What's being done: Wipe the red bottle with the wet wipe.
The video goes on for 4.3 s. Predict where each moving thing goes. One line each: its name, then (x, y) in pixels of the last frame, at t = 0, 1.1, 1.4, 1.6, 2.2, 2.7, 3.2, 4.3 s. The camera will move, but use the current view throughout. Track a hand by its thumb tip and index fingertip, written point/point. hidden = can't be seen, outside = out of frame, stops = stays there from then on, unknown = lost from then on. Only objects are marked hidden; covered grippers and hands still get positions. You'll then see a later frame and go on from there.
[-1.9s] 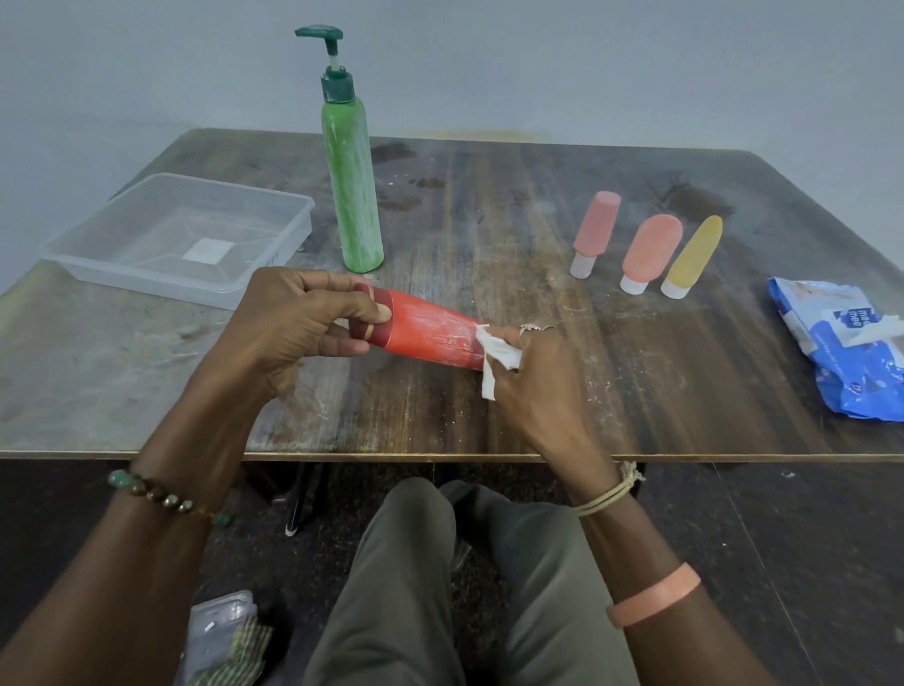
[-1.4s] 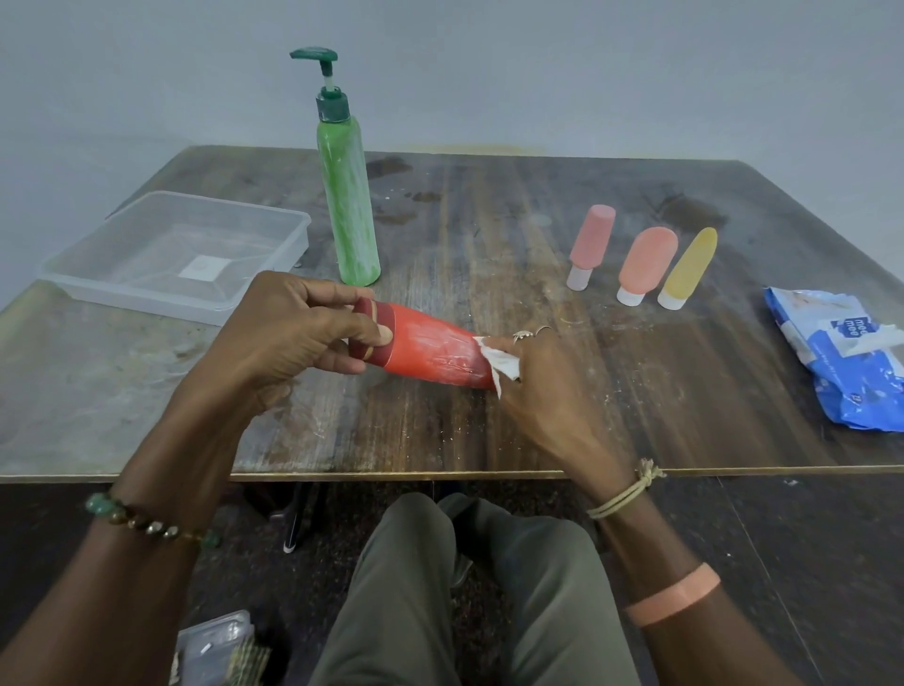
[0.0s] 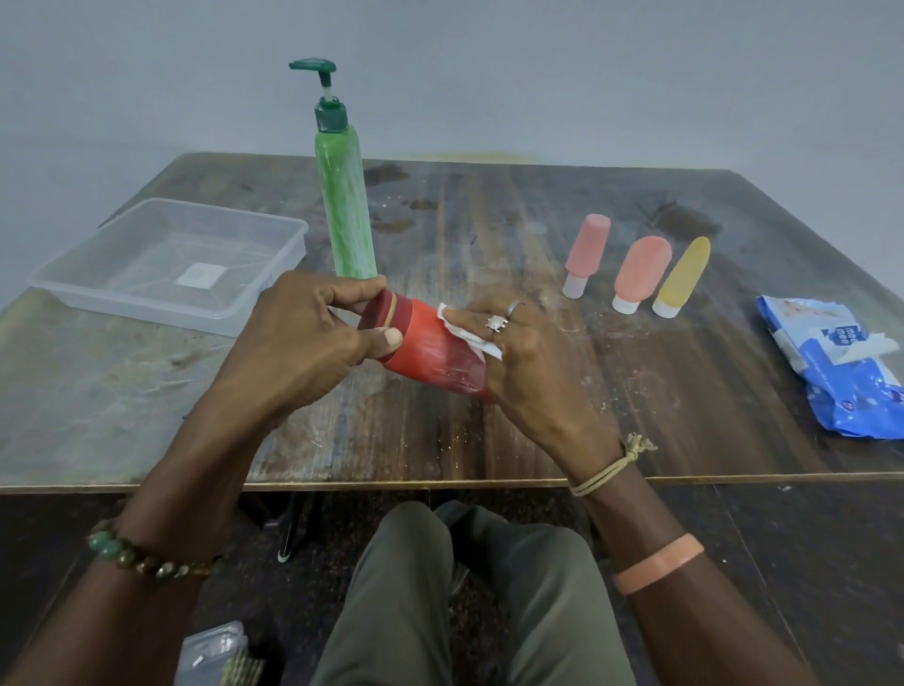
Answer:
red bottle: (435, 348) (441, 343) (436, 344) (440, 345) (437, 344) (426, 361) (418, 365) (426, 367)
white wet wipe: (472, 335) (479, 336) (474, 338) (499, 353) (500, 370) (500, 384) (473, 385) (432, 390)
left hand: (400, 332)/(387, 276) (413, 318)/(399, 261) (406, 318)/(393, 263) (401, 317)/(388, 264) (402, 308)/(381, 278) (391, 331)/(367, 335) (385, 347)/(363, 355) (389, 363)/(367, 364)
right hand: (467, 346)/(449, 301) (469, 345)/(452, 304) (471, 355)/(457, 314) (481, 352)/(472, 320) (502, 368)/(489, 343) (508, 371)/(503, 370) (467, 386)/(463, 351) (437, 397)/(426, 362)

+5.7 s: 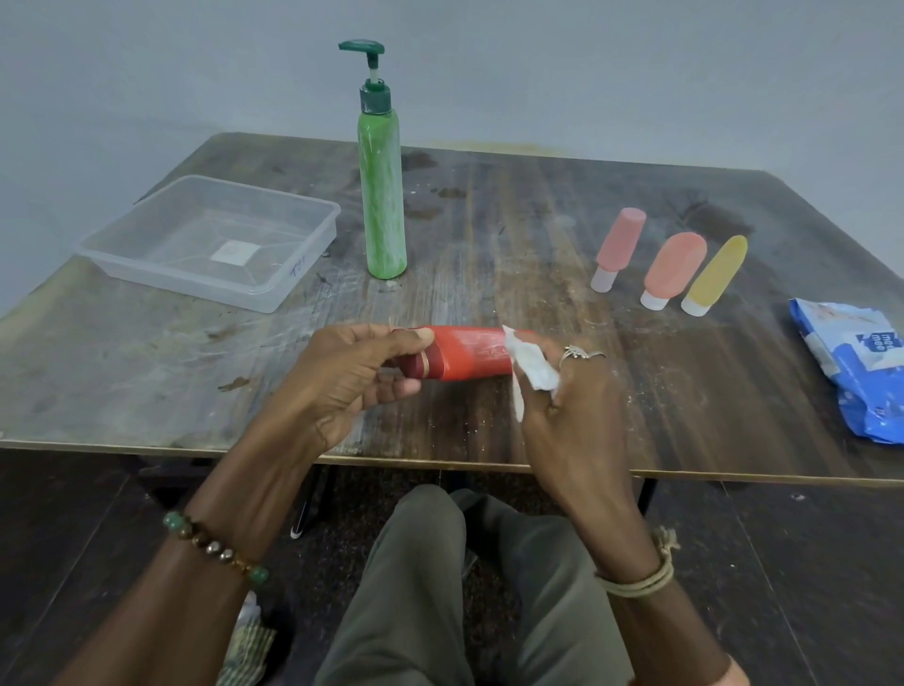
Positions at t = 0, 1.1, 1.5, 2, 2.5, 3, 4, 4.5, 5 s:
red bottle: (468, 352) (464, 359) (462, 357) (459, 352) (454, 358) (448, 362) (450, 355) (446, 361) (445, 364)
white wet wipe: (528, 365) (485, 381) (528, 359) (519, 336) (509, 338) (476, 348) (464, 392) (490, 356) (477, 342)
left hand: (429, 335)/(417, 342) (435, 345)/(403, 346) (436, 342)/(402, 340) (432, 341)/(396, 335) (431, 371)/(399, 340) (432, 374)/(402, 337) (425, 356)/(389, 340) (430, 367)/(392, 343) (430, 374)/(394, 344)
right hand: (527, 366)/(509, 332) (499, 372)/(489, 349) (525, 356)/(512, 336) (523, 349)/(492, 321) (508, 341)/(482, 317) (490, 353)/(457, 313) (477, 391)/(461, 356) (512, 364)/(481, 331) (482, 347)/(450, 319)

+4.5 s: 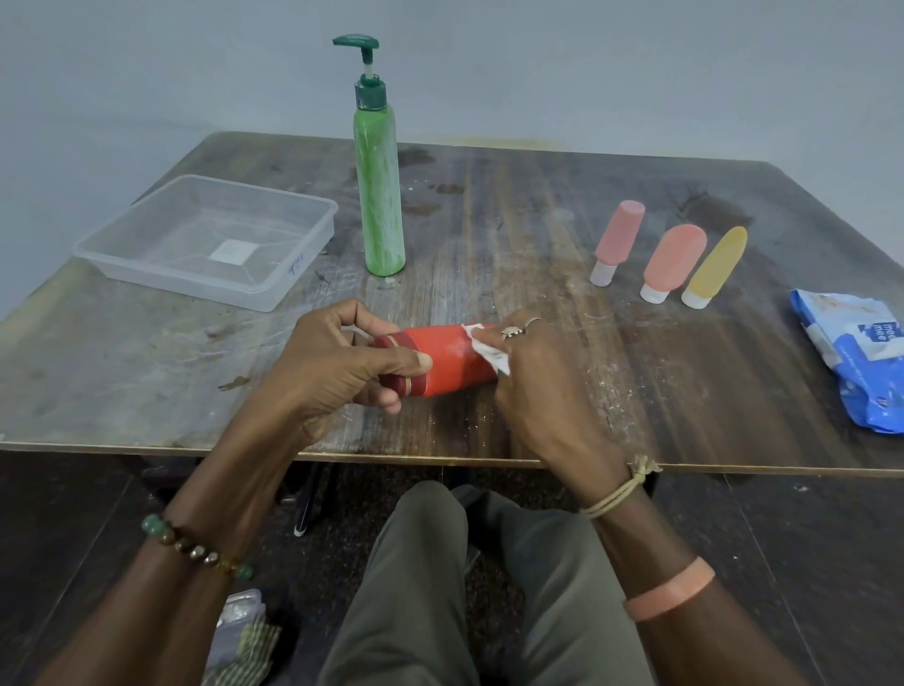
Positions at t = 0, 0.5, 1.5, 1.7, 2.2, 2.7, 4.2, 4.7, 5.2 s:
red bottle: (446, 358) (445, 360) (444, 363) (442, 366) (448, 359) (463, 340) (502, 352) (536, 296) (549, 251)
white wet wipe: (490, 352) (478, 339) (474, 347) (475, 362) (488, 357) (468, 329) (564, 300) (488, 303) (544, 238)
left hand: (430, 364)/(392, 340) (430, 371)/(394, 341) (427, 372)/(394, 345) (427, 377)/(397, 346) (425, 361)/(401, 354) (413, 357)/(403, 341) (471, 422)/(434, 356) (488, 375)/(444, 319) (525, 298)/(476, 239)
right hand: (512, 360)/(481, 327) (482, 343)/(450, 315) (498, 357)/(467, 317) (484, 377)/(454, 340) (502, 364)/(479, 324) (498, 365)/(483, 319) (612, 326)/(594, 274) (537, 328)/(530, 286) (576, 283)/(565, 224)

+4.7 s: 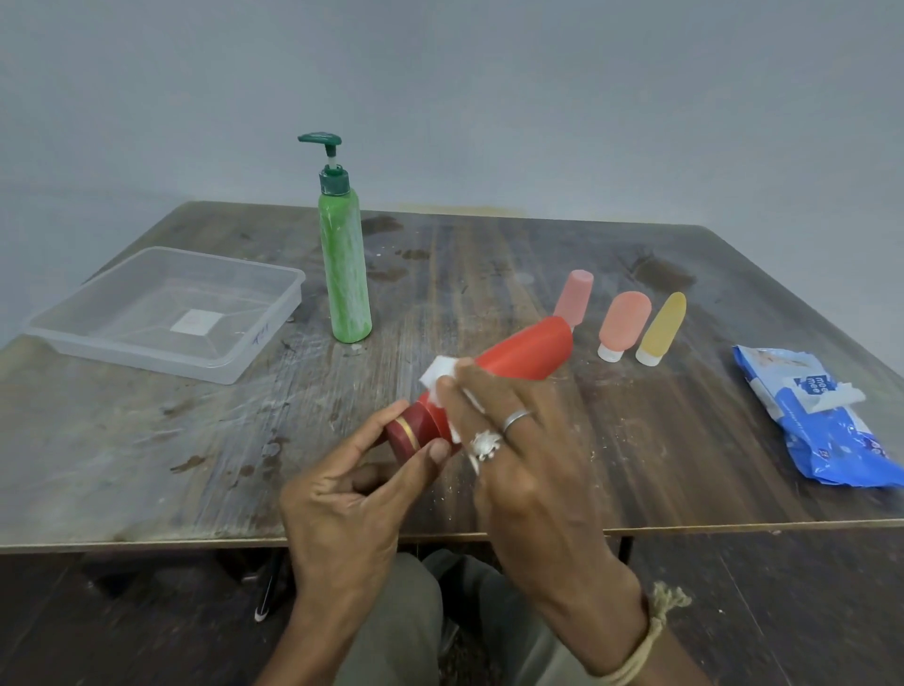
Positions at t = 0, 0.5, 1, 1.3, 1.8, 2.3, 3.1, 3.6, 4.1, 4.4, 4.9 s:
red bottle: (487, 375) (496, 334) (548, 425) (533, 437) (491, 419) (483, 421) (483, 416) (475, 414) (481, 412) (486, 408) (497, 418)
white wet wipe: (442, 382) (493, 318) (573, 371) (577, 378) (624, 386) (620, 366) (636, 403) (625, 396) (638, 374) (638, 373) (668, 435)
left hand: (443, 455)/(400, 399) (475, 380)/(429, 321) (503, 470)/(464, 403) (475, 490)/(444, 423) (408, 453)/(403, 421) (406, 438)/(419, 442) (401, 433)/(412, 435) (396, 434)/(409, 444) (407, 438)/(415, 452) (395, 433)/(410, 436) (413, 460)/(395, 417)
right hand: (490, 405)/(481, 364) (526, 359)/(511, 306) (586, 403)/(575, 348) (599, 404)/(585, 355) (613, 379)/(590, 343) (582, 398)/(576, 322) (574, 407)/(589, 358) (565, 408)/(595, 352) (609, 363)/(583, 342) (618, 360)/(595, 349) (642, 388)/(624, 387)

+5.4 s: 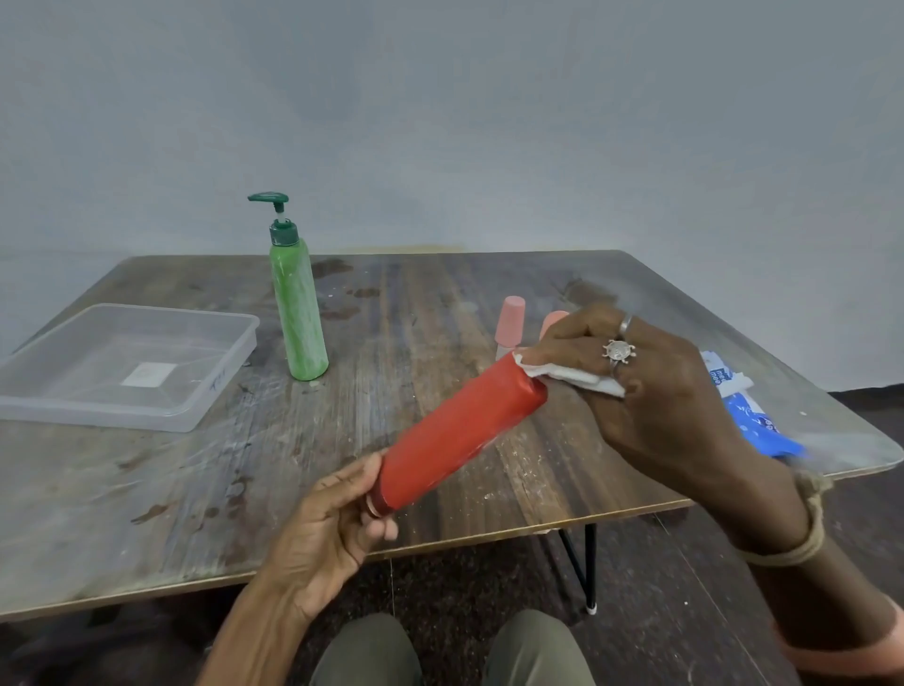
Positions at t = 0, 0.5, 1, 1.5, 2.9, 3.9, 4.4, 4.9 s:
red bottle: (455, 434) (466, 440) (447, 436) (448, 433) (418, 434) (425, 440) (398, 404) (416, 418)
white wet wipe: (569, 376) (577, 394) (556, 347) (555, 388) (532, 390) (546, 408) (530, 446) (562, 410)
left hand: (392, 465)/(407, 459) (397, 476)/(408, 474) (372, 477)/(399, 463) (369, 474)/(380, 451) (344, 471)/(361, 454) (341, 474)/(358, 449) (335, 471)/(351, 450) (337, 477)/(351, 446)
right hand: (552, 360)/(528, 337) (556, 384)/(534, 397) (546, 337)/(527, 313) (544, 384)/(513, 346) (499, 378)/(528, 412) (513, 398)/(513, 412) (496, 437)/(489, 448) (529, 395)/(506, 365)

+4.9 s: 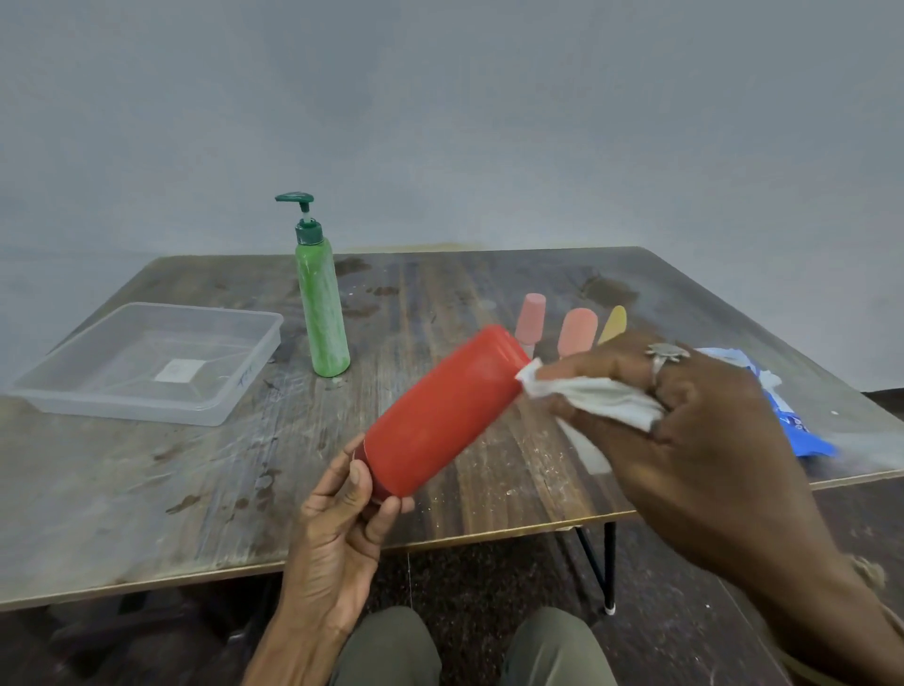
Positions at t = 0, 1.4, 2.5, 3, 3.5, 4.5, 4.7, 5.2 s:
red bottle: (441, 413) (467, 367) (457, 371) (480, 390) (464, 392) (465, 417) (464, 425) (463, 413)
white wet wipe: (593, 403) (462, 391) (485, 365) (518, 309) (465, 380) (449, 415) (524, 362) (443, 460)
left hand: (365, 470)/(377, 440) (417, 463)/(391, 415) (404, 447)/(411, 431) (434, 467)/(453, 456) (424, 481)/(436, 447) (441, 488)/(409, 455) (443, 500)/(402, 452) (432, 481)/(408, 432)
right hand: (559, 389)/(536, 359) (489, 403)/(484, 383) (496, 389)/(491, 369) (539, 332)/(522, 299) (484, 398)/(468, 381) (486, 411)/(459, 390) (545, 364)/(520, 334) (441, 452)/(427, 420)

